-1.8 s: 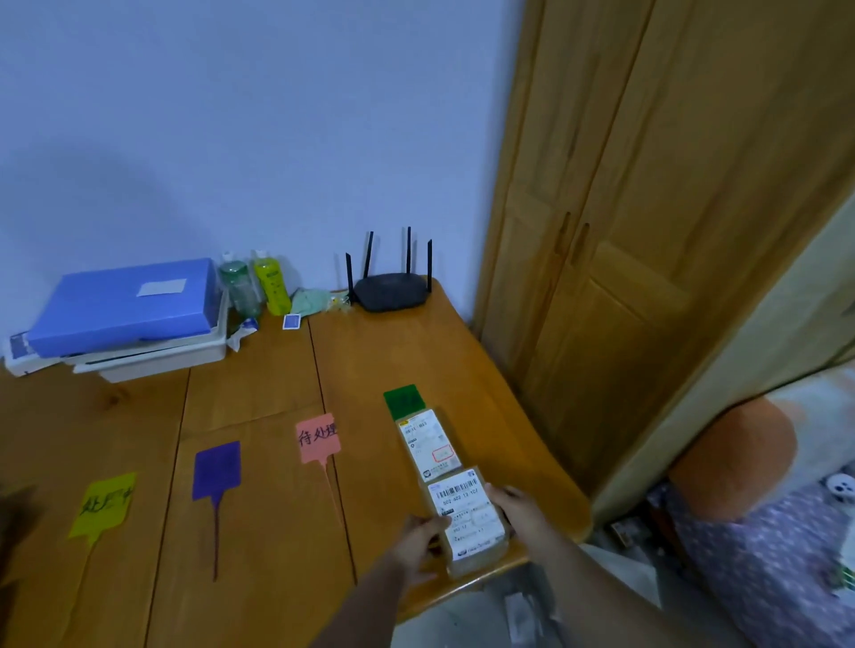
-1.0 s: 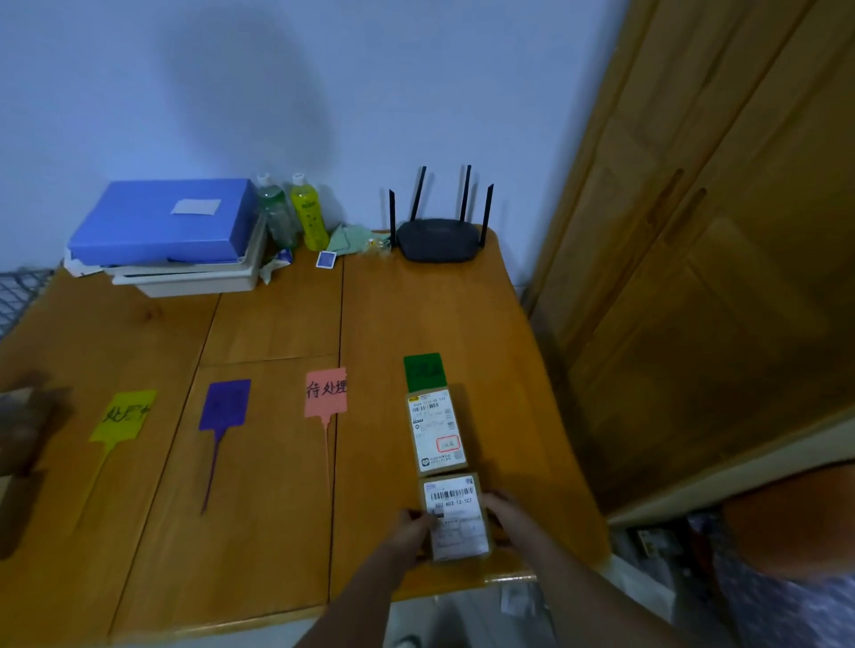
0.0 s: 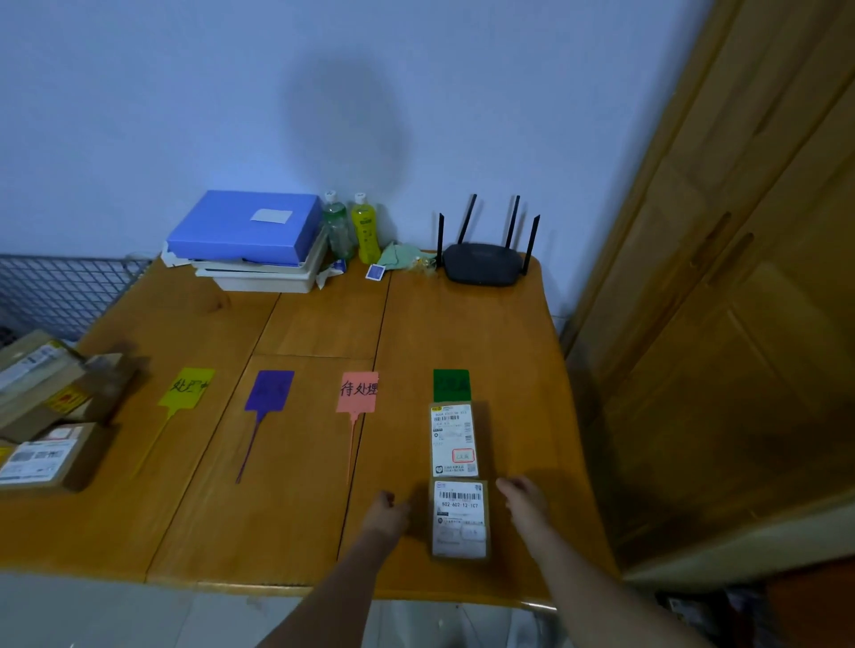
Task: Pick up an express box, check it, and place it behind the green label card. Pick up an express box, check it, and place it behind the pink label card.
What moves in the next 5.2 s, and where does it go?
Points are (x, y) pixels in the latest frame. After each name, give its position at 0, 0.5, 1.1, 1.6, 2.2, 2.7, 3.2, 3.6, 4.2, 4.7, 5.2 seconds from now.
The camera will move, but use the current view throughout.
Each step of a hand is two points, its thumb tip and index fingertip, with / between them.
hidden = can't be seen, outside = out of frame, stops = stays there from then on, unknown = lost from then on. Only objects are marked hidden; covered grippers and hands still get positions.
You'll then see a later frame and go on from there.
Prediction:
slim cardboard box with shipping label 1770: (29, 369) (29, 369) (29, 369) (29, 369) (49, 350) (38, 341) (43, 243) outside outside outside (135, 303)
left hand: (415, 498)/(394, 495) (207, 423)/(204, 428) outside outside outside outside outside outside outside outside (70, 315)/(83, 304)
right hand: (494, 482)/(498, 484) (333, 379)/(335, 390) (48, 353)/(68, 361) (47, 323)/(61, 331) (86, 322)/(90, 332) (79, 337)/(66, 339) (25, 247)/(25, 254) outside outside outside (109, 302)/(130, 279)

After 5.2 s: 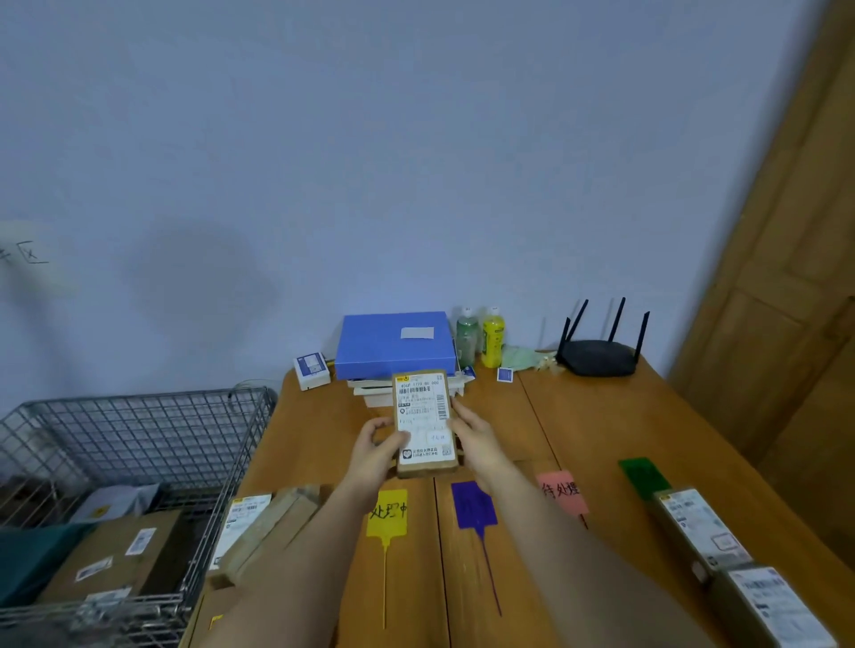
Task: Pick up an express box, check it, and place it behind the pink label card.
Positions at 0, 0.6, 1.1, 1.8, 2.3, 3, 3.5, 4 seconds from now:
slim cardboard box with shipping label 1770: (423, 421) (482, 364) (542, 375) (595, 518) (595, 556) (588, 552) (588, 552) hidden
left hand: (408, 437)/(401, 425) (465, 377)/(453, 365) (523, 385)/(512, 373) (589, 527)/(577, 521) (588, 568)/(578, 557) (569, 539)/(542, 530) (389, 458)/(378, 448) (231, 497)/(226, 494)
right hand: (447, 419)/(444, 396) (505, 364)/(502, 344) (566, 376)/(559, 356) (616, 511)/(603, 508) (615, 548)/(605, 547) (628, 527)/(626, 534) (511, 422)/(512, 425) (382, 434)/(386, 429)

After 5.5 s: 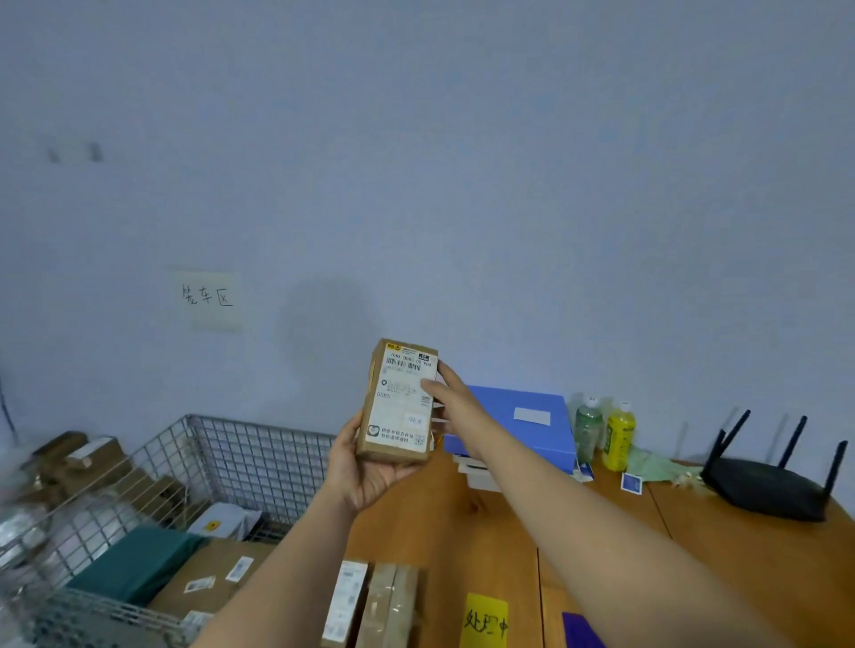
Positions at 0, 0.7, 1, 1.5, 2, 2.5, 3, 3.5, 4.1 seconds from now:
cardboard box with shipping label D085: (399, 401) (465, 307) (507, 286) (507, 287) (520, 388) (584, 468) (695, 602) outside outside
left hand: (366, 413)/(407, 413) (462, 333)/(434, 296) (503, 342)/(462, 269) (493, 330)/(465, 277) (515, 400)/(499, 387) (575, 468)/(553, 457) (668, 598)/(654, 586) outside outside
right hand: (423, 381)/(421, 361) (486, 293)/(505, 243) (544, 265)/(569, 182) (539, 266)/(566, 196) (538, 371)/(542, 345) (601, 453)/(602, 435) (723, 597)/(717, 584) outside outside

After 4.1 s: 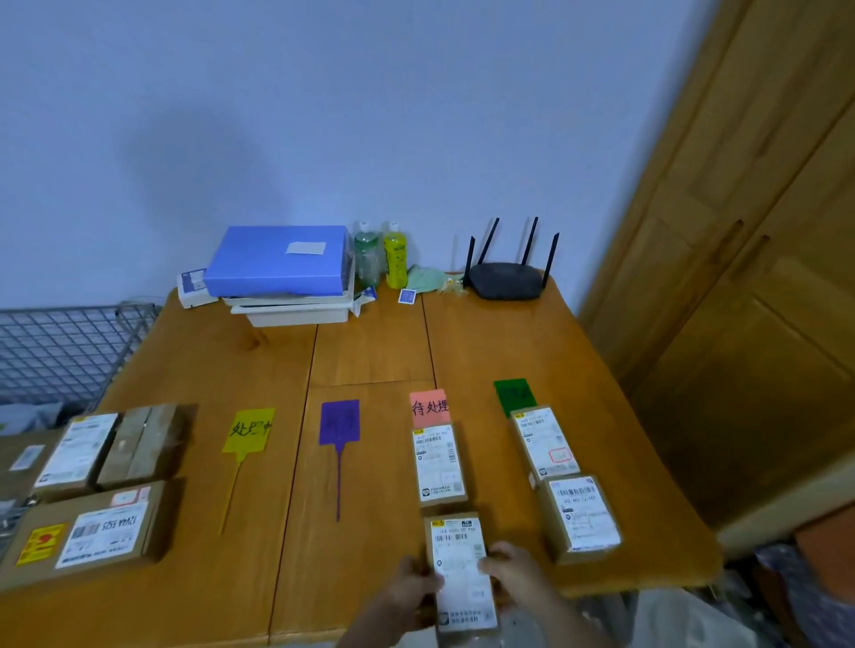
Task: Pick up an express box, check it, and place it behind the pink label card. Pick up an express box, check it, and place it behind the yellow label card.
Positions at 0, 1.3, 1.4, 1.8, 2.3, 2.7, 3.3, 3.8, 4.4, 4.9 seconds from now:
cardboard box with shipping label D085: (461, 575) (450, 535) (450, 534) (448, 542) hidden hidden hidden hidden hidden hidden
cardboard box with shipping label G164: (76, 452) (76, 452) (76, 452) (76, 452) (76, 452) (76, 452) (76, 452) (76, 452) (70, 448) (49, 393)
left hand: (446, 585)/(445, 575) (433, 557)/(428, 542) (430, 550)/(417, 538) (330, 476)/(323, 468) (116, 393)/(115, 382) outside (12, 465)/(11, 460) (30, 466)/(34, 459) (60, 463)/(71, 459) (29, 393)/(35, 398)
right hand: (478, 571)/(479, 562) (470, 550)/(463, 522) (470, 540)/(469, 516) (435, 460)/(437, 443) (247, 378)/(256, 365) (93, 410)/(116, 395) (89, 414)/(102, 412) (88, 432)/(106, 425) (58, 448)/(70, 446) (55, 391)/(65, 388)

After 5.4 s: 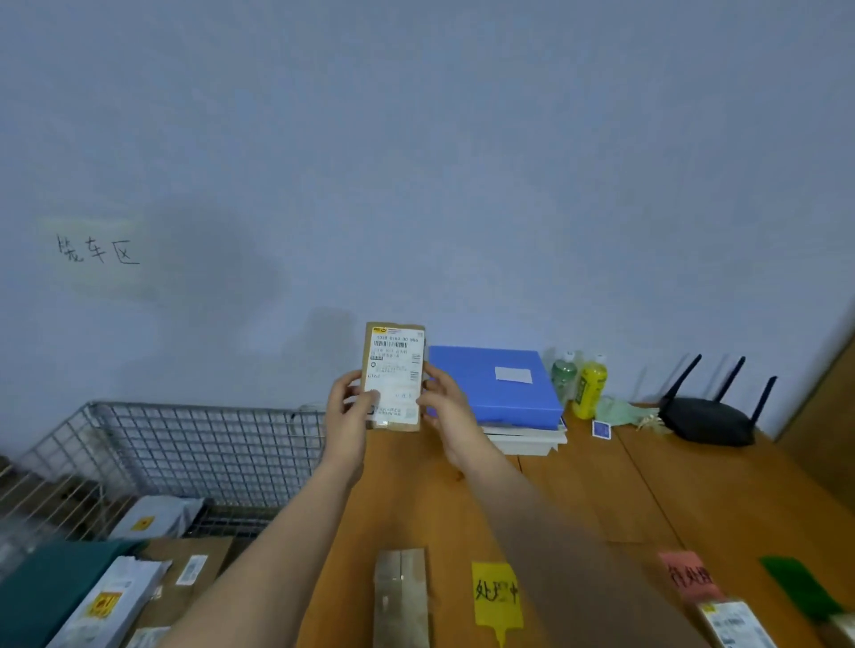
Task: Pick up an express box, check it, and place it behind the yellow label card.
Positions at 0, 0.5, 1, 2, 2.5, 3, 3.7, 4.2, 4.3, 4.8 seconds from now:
cardboard box with shipping label G164: (394, 375) (492, 284) (521, 287) (587, 331) (621, 418) (589, 495) outside outside stops
left hand: (375, 395)/(369, 374) (479, 342)/(440, 278) (509, 370)/(456, 297) (557, 363)/(535, 324) (597, 420)/(567, 405) (569, 505)/(538, 483) outside outside outside outside
right hand: (417, 402)/(415, 366) (499, 354)/(543, 273) (538, 381)/(570, 266) (583, 377)/(608, 313) (622, 429)/(622, 395) (585, 515)/(585, 477) outside outside outside outside

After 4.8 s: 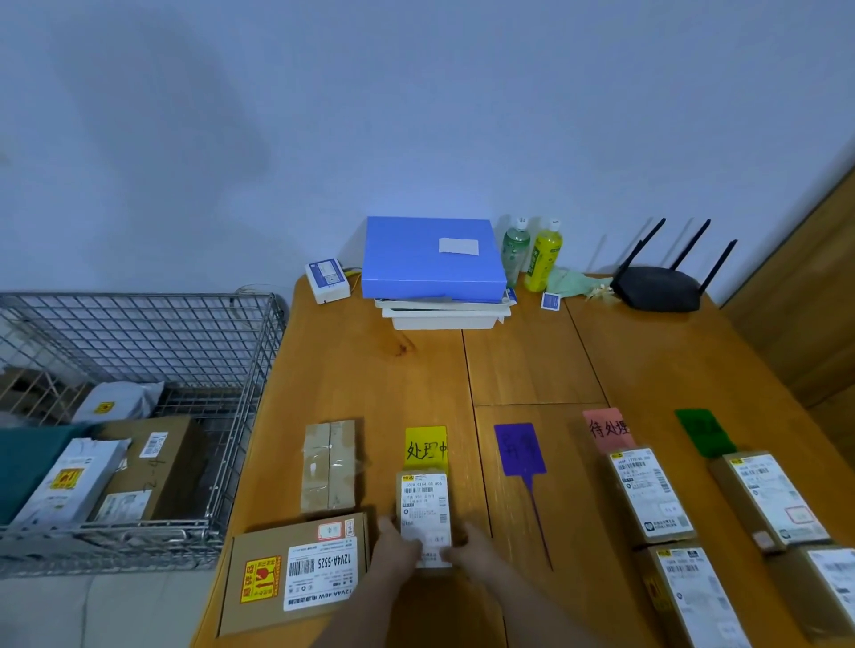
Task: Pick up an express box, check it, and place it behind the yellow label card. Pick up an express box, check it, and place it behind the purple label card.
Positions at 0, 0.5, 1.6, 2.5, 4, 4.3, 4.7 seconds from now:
cardboard box with shipping label G164: (425, 518) (411, 530) (411, 530) hidden hidden hidden hidden
flat cardboard box with yellow fragile sticker: (294, 573) (294, 573) (262, 483) outside (488, 114) (546, 206) (539, 245)
left hand: (414, 542)/(390, 518) (326, 496)/(319, 503) (163, 499)/(165, 509) outside (364, 269)/(332, 235) (377, 154)/(320, 76) (513, 182)/(485, 112)
right hand: (442, 556)/(447, 531) (430, 487)/(428, 480) (316, 464)/(320, 444) (506, 117)/outside outside outside outside

